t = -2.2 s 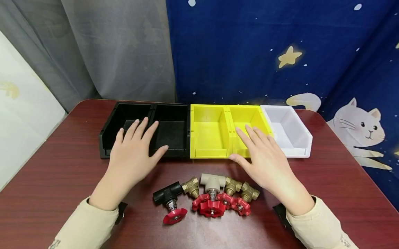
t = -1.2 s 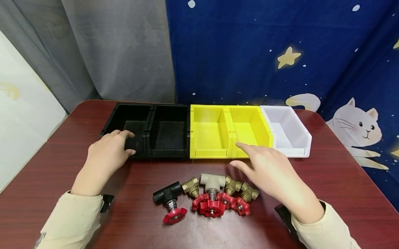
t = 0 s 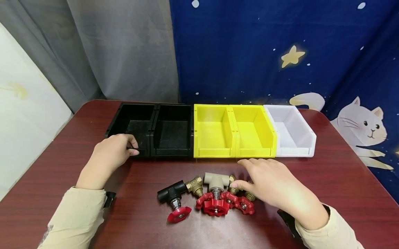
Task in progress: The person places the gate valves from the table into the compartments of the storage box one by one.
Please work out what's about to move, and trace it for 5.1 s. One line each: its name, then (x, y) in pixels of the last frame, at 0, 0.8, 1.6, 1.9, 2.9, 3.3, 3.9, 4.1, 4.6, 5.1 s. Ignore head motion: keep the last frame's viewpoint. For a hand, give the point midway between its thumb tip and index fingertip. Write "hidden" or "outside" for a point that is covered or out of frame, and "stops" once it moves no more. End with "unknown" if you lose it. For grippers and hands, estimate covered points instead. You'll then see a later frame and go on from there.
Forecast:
small brass gate valve with red handwheel: (249, 199) (249, 199) (248, 197) (250, 194) (281, 165) (290, 153) (298, 137) (298, 136) (289, 132) (284, 135)
right hand: (231, 174) (236, 197) (239, 193) (241, 193) (270, 165) (279, 154) (288, 138) (289, 137) (280, 134) (277, 136)

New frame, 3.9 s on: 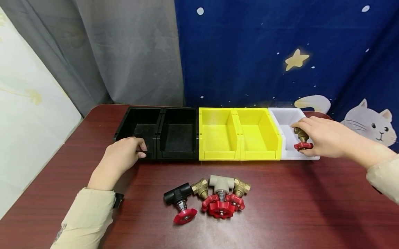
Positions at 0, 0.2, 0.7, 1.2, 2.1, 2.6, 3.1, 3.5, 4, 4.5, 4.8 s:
small brass gate valve with red handwheel: (303, 139) (303, 138) (294, 135) (289, 137) stops
right hand: (293, 140) (293, 139) (285, 136) (282, 139) (280, 142) (280, 140) (281, 137) (288, 139) (289, 146) (277, 159) (265, 169)

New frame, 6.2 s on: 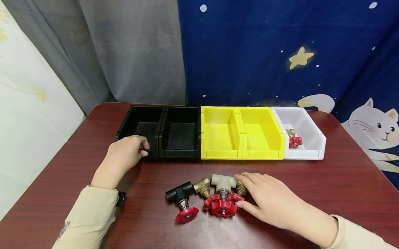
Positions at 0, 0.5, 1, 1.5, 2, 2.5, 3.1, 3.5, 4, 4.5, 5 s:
small brass gate valve with red handwheel: (239, 192) (239, 192) (239, 191) (242, 191) (253, 184) (258, 172) (261, 151) (261, 139) (256, 131) (251, 132) (250, 134)
right hand: (233, 190) (231, 191) (231, 190) (233, 189) (244, 181) (251, 170) (255, 148) (255, 137) (251, 131) (245, 132) (244, 133)

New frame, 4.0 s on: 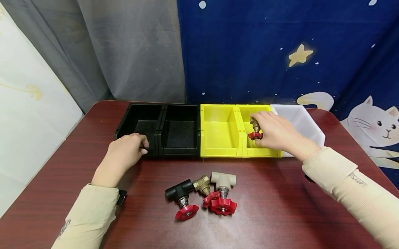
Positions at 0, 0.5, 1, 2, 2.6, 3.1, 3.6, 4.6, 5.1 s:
right hand: (250, 129) (244, 130) (244, 131) (243, 132) (247, 132) (256, 129) (271, 126) (296, 126) (296, 134)

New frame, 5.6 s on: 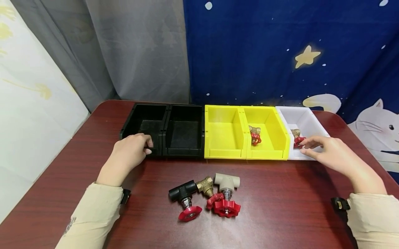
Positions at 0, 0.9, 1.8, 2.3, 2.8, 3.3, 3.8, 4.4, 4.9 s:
left hand: (146, 150) (147, 150) (147, 140) (163, 143) (185, 161) (194, 177) (196, 195) (191, 204) (190, 203)

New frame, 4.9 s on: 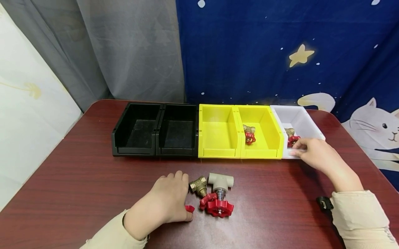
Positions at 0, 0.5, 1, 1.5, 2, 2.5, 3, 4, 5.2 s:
black gate valve with red handwheel: (181, 200) (180, 192) (186, 182) (193, 168) (214, 155) (219, 135) (221, 131) (220, 136) (217, 137)
left hand: (184, 203) (182, 191) (192, 178) (200, 164) (219, 154) (223, 135) (223, 130) (218, 140) (226, 126)

